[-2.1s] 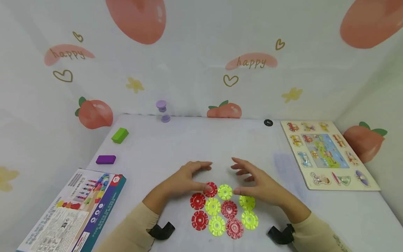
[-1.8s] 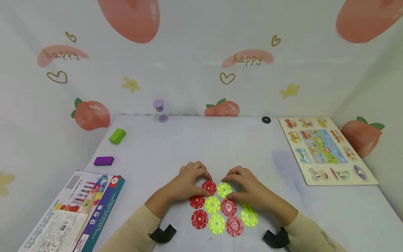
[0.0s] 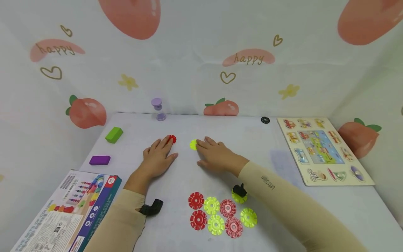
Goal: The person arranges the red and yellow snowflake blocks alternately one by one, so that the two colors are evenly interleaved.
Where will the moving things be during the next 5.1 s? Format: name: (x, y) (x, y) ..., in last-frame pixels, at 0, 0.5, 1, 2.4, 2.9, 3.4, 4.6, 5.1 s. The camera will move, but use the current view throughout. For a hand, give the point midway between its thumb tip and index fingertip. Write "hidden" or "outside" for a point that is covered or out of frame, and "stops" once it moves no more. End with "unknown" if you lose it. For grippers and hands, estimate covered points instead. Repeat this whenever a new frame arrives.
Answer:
yellow snowflake block: (195, 145) (182, 140) stops
red snowflake block: (227, 208) (227, 208) (227, 208) (229, 207) (235, 171) (213, 149) (193, 138) (193, 139)
yellow snowflake block: (240, 196) (223, 186) stops
right hand: (195, 155) (180, 149) (178, 147) (229, 207) (234, 168) (215, 148) (189, 151) (189, 146)

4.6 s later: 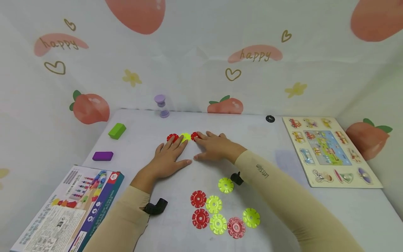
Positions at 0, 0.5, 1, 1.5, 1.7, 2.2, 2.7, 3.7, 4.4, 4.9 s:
yellow snowflake block: (225, 185) (225, 185) (225, 185) (226, 185) (226, 189) (230, 165) (219, 141) (209, 135) stops
right hand: (192, 149) (192, 144) (222, 161) (226, 187) (228, 190) (231, 161) (221, 139) (206, 146) (203, 144) (203, 180)

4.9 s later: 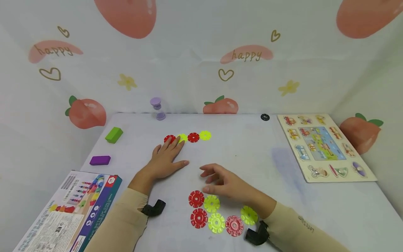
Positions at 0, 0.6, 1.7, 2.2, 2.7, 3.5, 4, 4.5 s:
red snowflake block: (196, 199) (198, 200) (227, 140) (218, 133) stops
right hand: (199, 179) (196, 196) (226, 145) (215, 140) (212, 142) (214, 136) (214, 186) (212, 202)

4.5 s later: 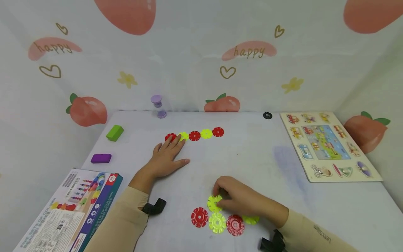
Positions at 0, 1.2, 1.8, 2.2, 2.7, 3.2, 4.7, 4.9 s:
yellow snowflake block: (215, 203) (237, 135) (230, 130) stops
red snowflake block: (200, 217) (200, 217) (200, 217) (200, 217) (200, 217) (200, 217) (244, 143) (246, 142)
right hand: (213, 202) (235, 144) (226, 140) (226, 142) (225, 138) (223, 171) (245, 141) (249, 143)

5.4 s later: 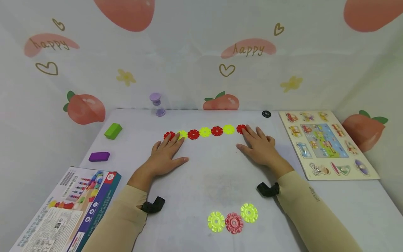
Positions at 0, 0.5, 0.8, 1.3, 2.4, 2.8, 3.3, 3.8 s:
yellow snowflake block: (249, 213) (249, 213) (249, 213) (249, 213) (249, 213) (249, 211) (261, 213) (252, 211)
right hand: (239, 138) (237, 139) (238, 139) (239, 136) (234, 200) (242, 217) (263, 215) (255, 210)

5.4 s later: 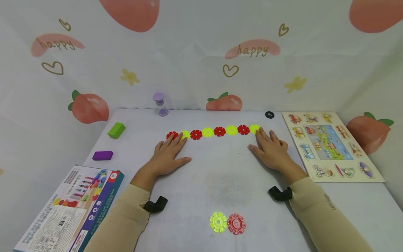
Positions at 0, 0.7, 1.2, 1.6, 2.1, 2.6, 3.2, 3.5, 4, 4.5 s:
red snowflake block: (236, 224) (236, 224) (236, 224) (236, 224) (236, 223) (240, 198) (273, 132) (271, 132) (268, 130) (268, 130)
right hand: (252, 139) (251, 142) (244, 148) (227, 204) (226, 223) (235, 197) (269, 135) (267, 140) (262, 140) (263, 140)

